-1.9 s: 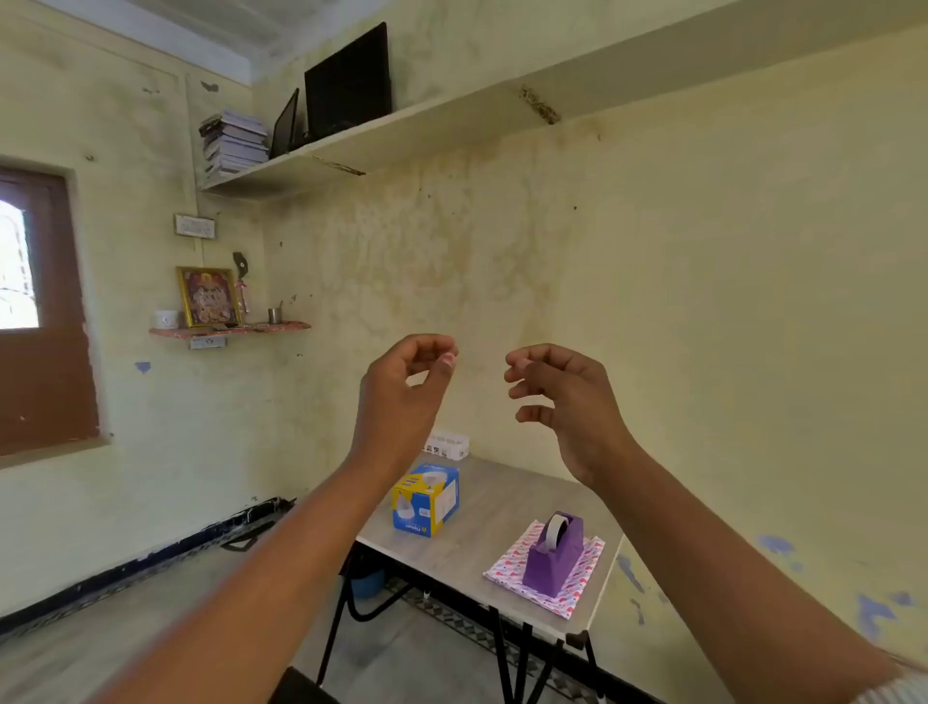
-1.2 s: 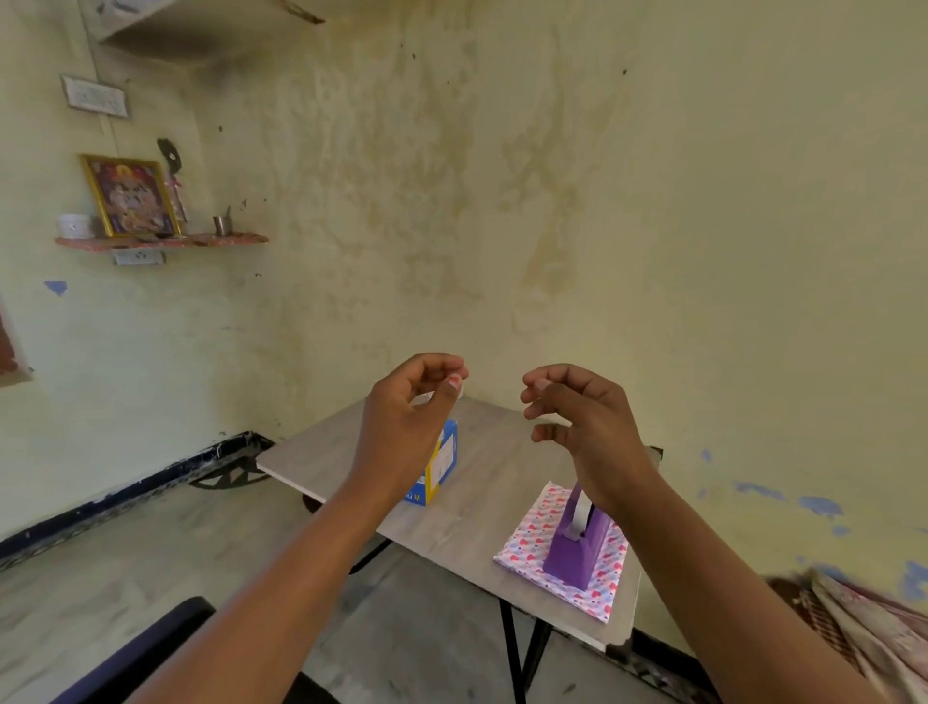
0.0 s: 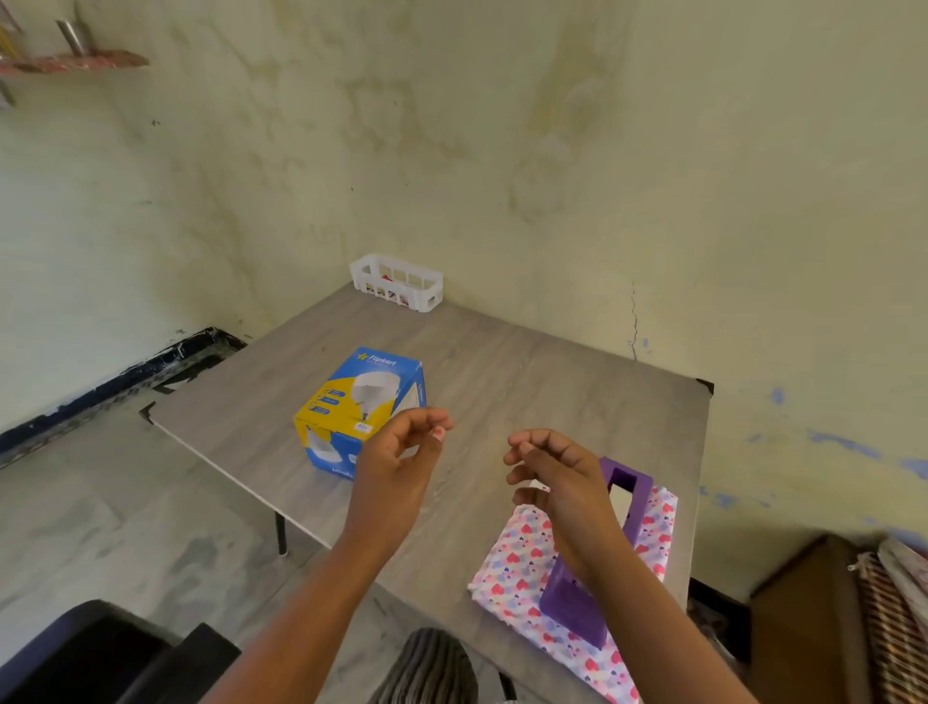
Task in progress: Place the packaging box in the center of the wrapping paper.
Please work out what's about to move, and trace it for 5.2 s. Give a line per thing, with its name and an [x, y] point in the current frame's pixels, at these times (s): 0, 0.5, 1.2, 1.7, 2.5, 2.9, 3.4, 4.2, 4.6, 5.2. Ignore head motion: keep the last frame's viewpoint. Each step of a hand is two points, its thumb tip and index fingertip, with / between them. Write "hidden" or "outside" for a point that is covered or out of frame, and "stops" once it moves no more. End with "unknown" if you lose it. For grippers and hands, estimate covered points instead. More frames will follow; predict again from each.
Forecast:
blue and yellow light bulb box: [358, 408] [358, 408] [376, 410] [376, 412] [298, 391] [289, 384] stops
heart-patterned wrapping paper: [566, 581] [566, 581] [566, 581] [566, 581] [566, 581] [566, 581] [566, 581] [557, 541] [506, 504] [463, 464]
purple tape dispenser: [597, 552] [597, 552] [597, 552] [597, 552] [597, 552] [597, 552] [597, 552] [605, 544] [619, 546] [635, 544]
left hand: [439, 429]/[447, 417] [359, 332]/[367, 329] [341, 365]/[358, 357] [344, 366]/[357, 353] [267, 346]/[279, 326] [324, 312]/[340, 292] [477, 533]/[516, 498] [477, 559]/[524, 514] [418, 512]/[443, 489] [387, 491]/[419, 451]
right hand: [524, 445]/[505, 443] [451, 393]/[441, 386] [402, 385]/[421, 392] [377, 364]/[402, 379] [278, 354]/[304, 340] [357, 378]/[371, 365] [500, 510]/[540, 486] [554, 558]/[607, 577] [568, 566]/[621, 571] [428, 496]/[483, 447]

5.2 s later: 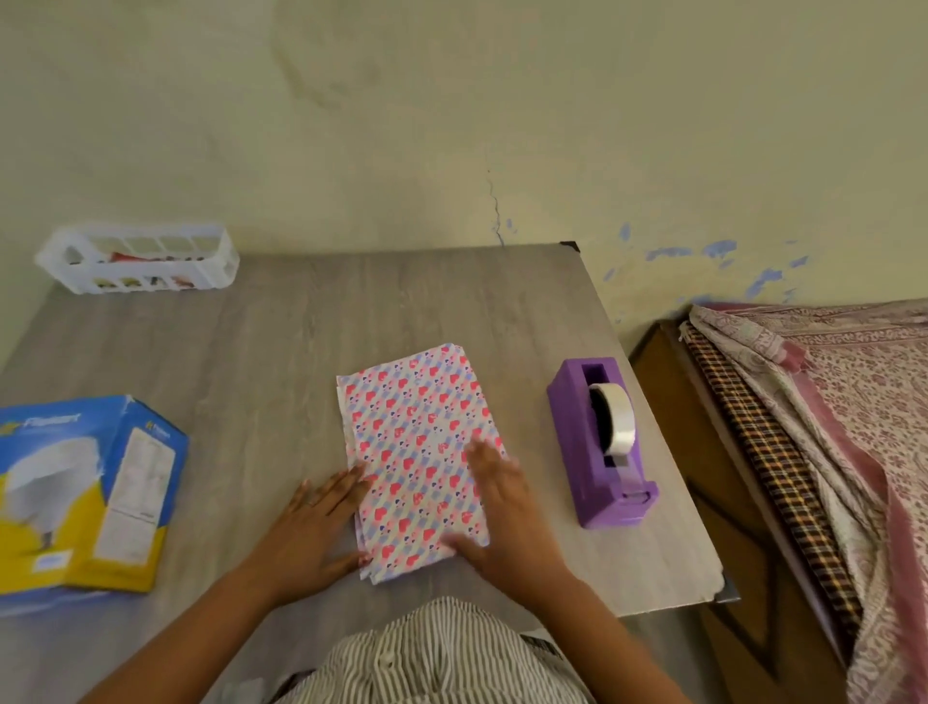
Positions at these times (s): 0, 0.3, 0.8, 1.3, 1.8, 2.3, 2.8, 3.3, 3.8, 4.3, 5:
heart-patterned wrapping paper: [422, 456] [407, 455] [363, 436] [393, 447] [381, 454] [395, 462] [396, 465] [397, 464] [376, 343] [381, 402] [380, 430]
left hand: [376, 556]/[365, 474] [334, 552]/[303, 477] [296, 493]/[274, 440] [268, 511]/[243, 463] [317, 425]/[307, 367] [312, 388]/[312, 347] [310, 393]/[320, 348] [313, 386]/[318, 351] [234, 297]/[263, 263] [278, 553]/[292, 509] [333, 488]/[312, 422]
right hand: [438, 532]/[468, 440] [392, 551]/[369, 501] [409, 423]/[398, 426] [493, 497]/[490, 542] [382, 408]/[391, 355] [417, 395]/[410, 340] [418, 391]/[400, 354] [416, 396]/[406, 347] [451, 272]/[435, 264] [464, 533]/[443, 503] [386, 476]/[412, 417]

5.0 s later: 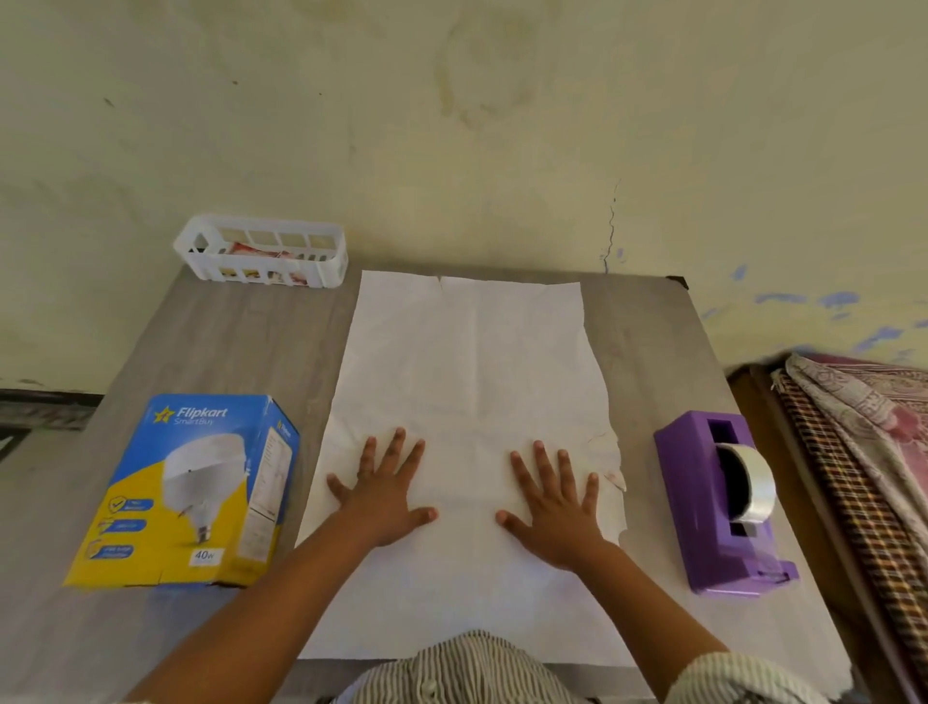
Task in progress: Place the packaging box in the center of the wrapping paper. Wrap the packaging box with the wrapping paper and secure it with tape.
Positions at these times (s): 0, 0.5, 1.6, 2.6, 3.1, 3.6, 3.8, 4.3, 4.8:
blue and yellow light bulb box: [191, 491] [191, 491] [467, 410] [471, 368] stops
left hand: [437, 510]/[418, 438] [289, 444]/[142, 364] [485, 453]/[502, 333] [495, 399]/[501, 306] [496, 401]/[504, 306] [497, 398]/[508, 311] [496, 399]/[508, 311] [494, 401]/[508, 312] [516, 389]/[504, 311]
right hand: [500, 511]/[519, 448] [497, 510]/[511, 444] [541, 484]/[555, 443] [518, 308]/[524, 285] [513, 309]/[517, 272] [521, 318]/[538, 278] [529, 320]/[546, 277] [532, 286]/[531, 282] [567, 287]/[566, 285]

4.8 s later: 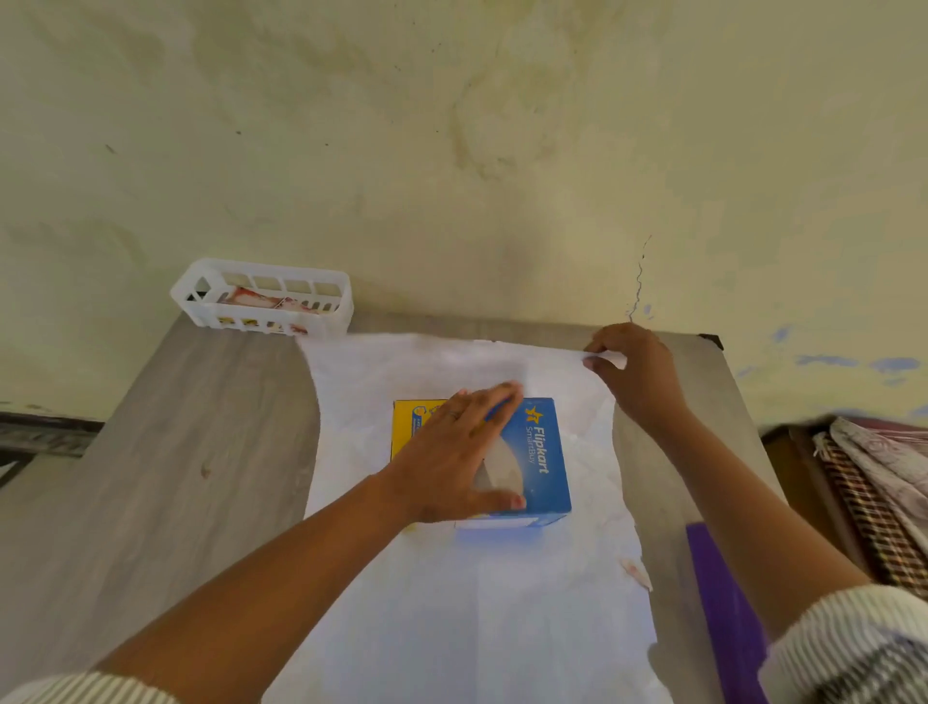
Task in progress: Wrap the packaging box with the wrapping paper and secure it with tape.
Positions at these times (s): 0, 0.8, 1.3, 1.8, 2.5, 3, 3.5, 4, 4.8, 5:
blue and yellow light bulb box: [480, 460] [490, 504] [480, 509] [475, 559] [515, 579] stops
heart-patterned wrapping paper: [476, 540] [469, 555] [473, 579] [464, 617] [480, 551] [476, 556] [477, 532] stops
left hand: [529, 490]/[517, 392] [475, 454]/[494, 433] [471, 433]/[483, 431] [473, 424]/[489, 417] [440, 660]/[466, 618] [464, 659]/[483, 588] [482, 588]/[502, 519] [467, 569]/[528, 518] [470, 566]/[525, 512] [467, 557]/[525, 509]
right hand: [590, 360]/[588, 357] [487, 635]/[492, 526] [498, 576]/[487, 441] [495, 632]/[499, 492] [542, 683]/[531, 590] outside/[523, 693] outside/[475, 674] [519, 703]/[507, 671] [674, 530]/[658, 520] [628, 610]/[615, 597]

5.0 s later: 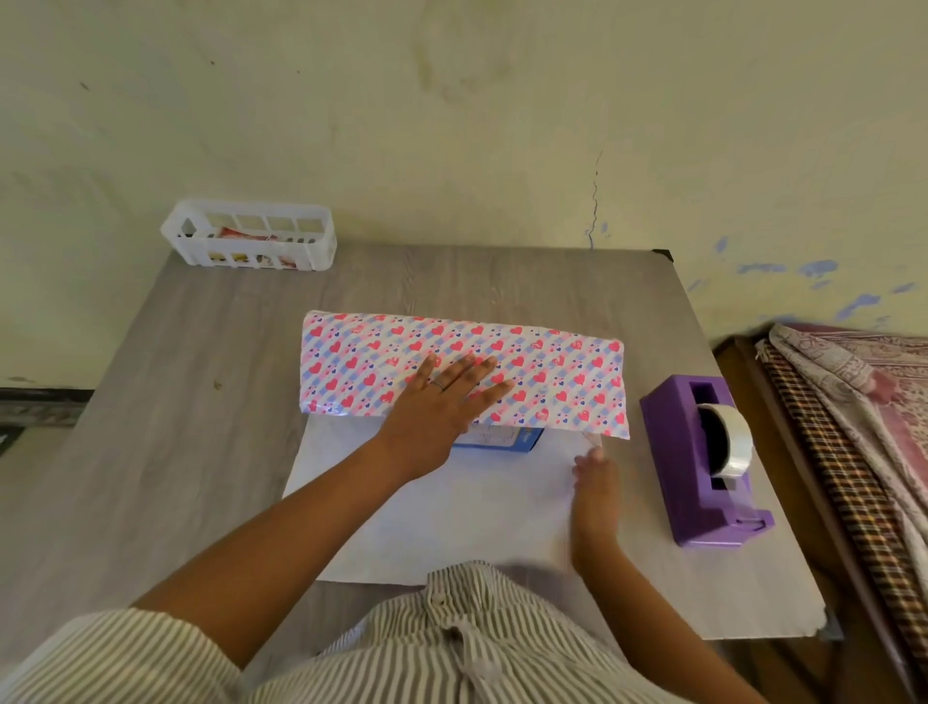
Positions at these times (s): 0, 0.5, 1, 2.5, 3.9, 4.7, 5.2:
heart-patterned wrapping paper: [461, 428] [458, 419] [457, 417] [458, 404] [405, 399] stops
purple tape dispenser: [705, 459] [705, 459] [705, 459] [705, 459] [591, 383] [597, 371] [592, 374]
left hand: [457, 426]/[503, 377] [445, 415]/[499, 366] [453, 406]/[496, 351] [462, 415]/[485, 351] [407, 389]/[433, 339] stops
right hand: [590, 449]/[580, 448] [533, 506]/[566, 457] [535, 508]/[565, 469] [458, 548]/[460, 496] [600, 397]/[604, 408] [596, 403]/[597, 403] [585, 415]/[596, 417]

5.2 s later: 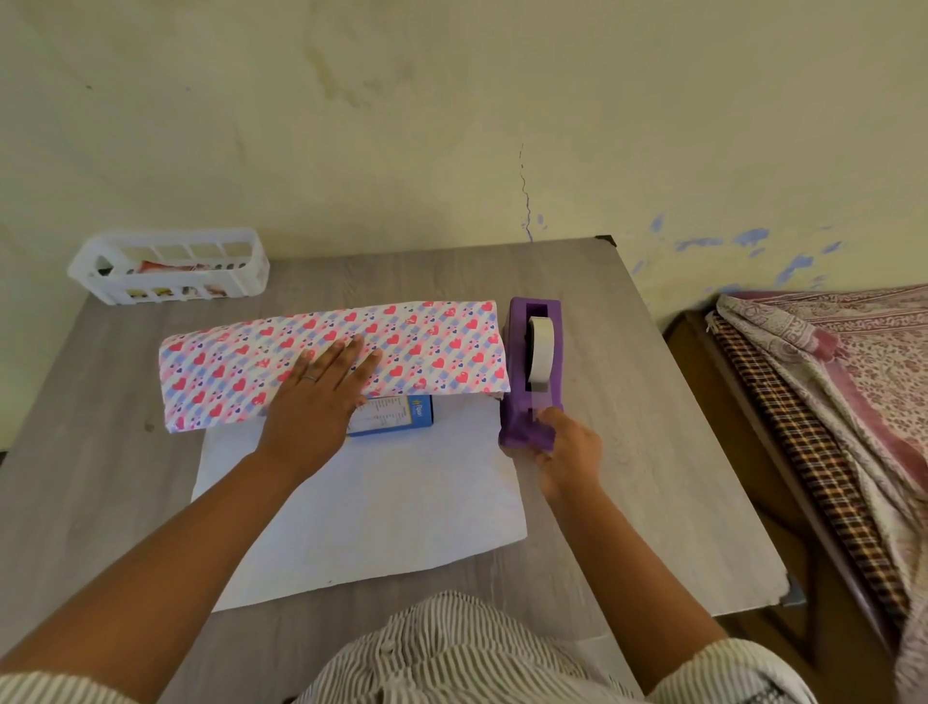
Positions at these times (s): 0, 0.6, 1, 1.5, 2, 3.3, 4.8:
heart-patterned wrapping paper: [348, 421] [344, 425] [342, 426] [341, 425] [341, 423] [325, 420] [332, 422]
left hand: [349, 409]/[369, 352] [349, 412]/[363, 356] [347, 416]/[364, 357] [353, 414]/[356, 353] [350, 401]/[351, 340] [412, 389]/[366, 341] [409, 397]/[364, 360]
right hand: [531, 415]/[541, 415] [526, 420]/[547, 415] [524, 432]/[548, 433] [511, 442]/[505, 424] [368, 404]/[393, 409] [533, 403]/[538, 413] [538, 437]/[535, 447]

